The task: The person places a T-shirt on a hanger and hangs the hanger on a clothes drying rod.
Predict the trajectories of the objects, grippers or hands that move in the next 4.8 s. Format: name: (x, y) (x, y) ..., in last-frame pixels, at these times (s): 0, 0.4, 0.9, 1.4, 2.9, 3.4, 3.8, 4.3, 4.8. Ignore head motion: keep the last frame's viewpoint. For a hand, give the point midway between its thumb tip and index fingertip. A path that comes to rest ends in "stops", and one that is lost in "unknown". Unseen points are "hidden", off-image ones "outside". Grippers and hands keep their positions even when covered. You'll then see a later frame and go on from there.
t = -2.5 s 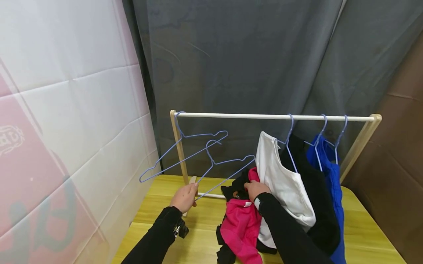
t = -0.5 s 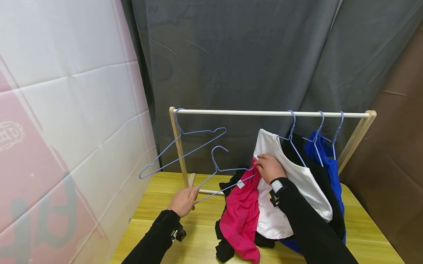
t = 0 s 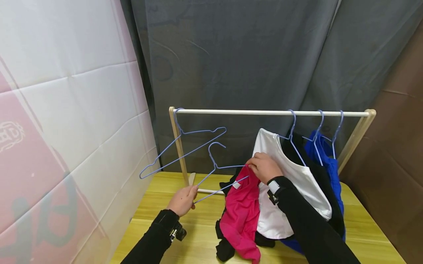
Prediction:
pink T-shirt: (241, 213) (241, 212) (241, 210) (238, 209) (239, 208) (230, 207) (223, 206) (223, 206) (227, 207)
blue wire hanger: (221, 176) (221, 174) (222, 173) (225, 168) (234, 165) (238, 165) (238, 166) (235, 168) (234, 168)
left hand: (202, 193) (202, 192) (204, 191) (209, 190) (225, 211) (206, 204) (198, 198) (212, 193) (219, 178)
right hand: (253, 166) (250, 164) (249, 162) (233, 162) (241, 162) (245, 161) (246, 162) (241, 166) (238, 167)

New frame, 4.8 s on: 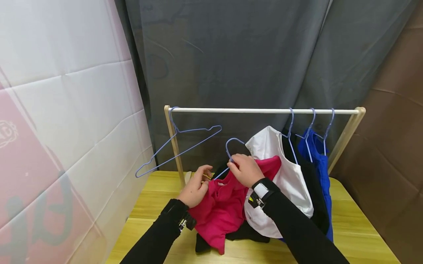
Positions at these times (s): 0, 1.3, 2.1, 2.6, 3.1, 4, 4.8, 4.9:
pink T-shirt: (223, 205) (220, 202) (221, 197) (235, 192) (247, 189) (255, 177) (246, 180) (246, 180)
blue wire hanger: (230, 166) (229, 165) (230, 155) (248, 139) (255, 133) (261, 137) (254, 135) (254, 135)
left hand: (215, 176) (208, 185) (212, 181) (238, 174) (255, 164) (268, 175) (235, 176) (228, 175)
right hand: (234, 165) (254, 162) (260, 148) (256, 133) (263, 130) (264, 149) (246, 166) (236, 170)

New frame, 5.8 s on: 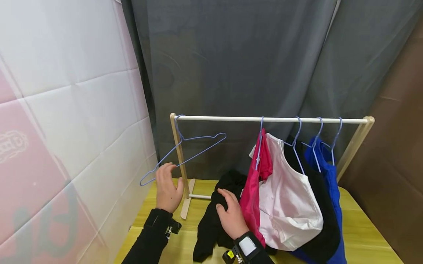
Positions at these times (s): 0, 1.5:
right hand: (223, 196) (243, 201)

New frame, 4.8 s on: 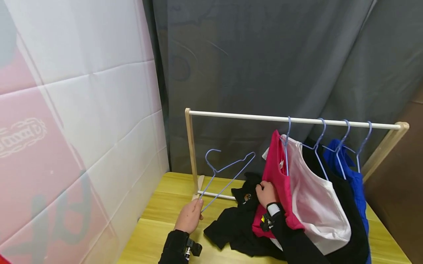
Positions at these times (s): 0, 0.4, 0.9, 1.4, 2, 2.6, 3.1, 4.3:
blue wire hanger: (221, 177) (226, 178) (221, 175) (220, 176) (223, 178) (225, 176) (225, 171) (238, 172)
left hand: (207, 206) (208, 206) (202, 201) (199, 198) (200, 202) (201, 198) (199, 187) (220, 194)
right hand: (264, 187) (265, 178) (273, 163) (275, 160) (274, 160) (270, 161) (262, 162) (245, 171)

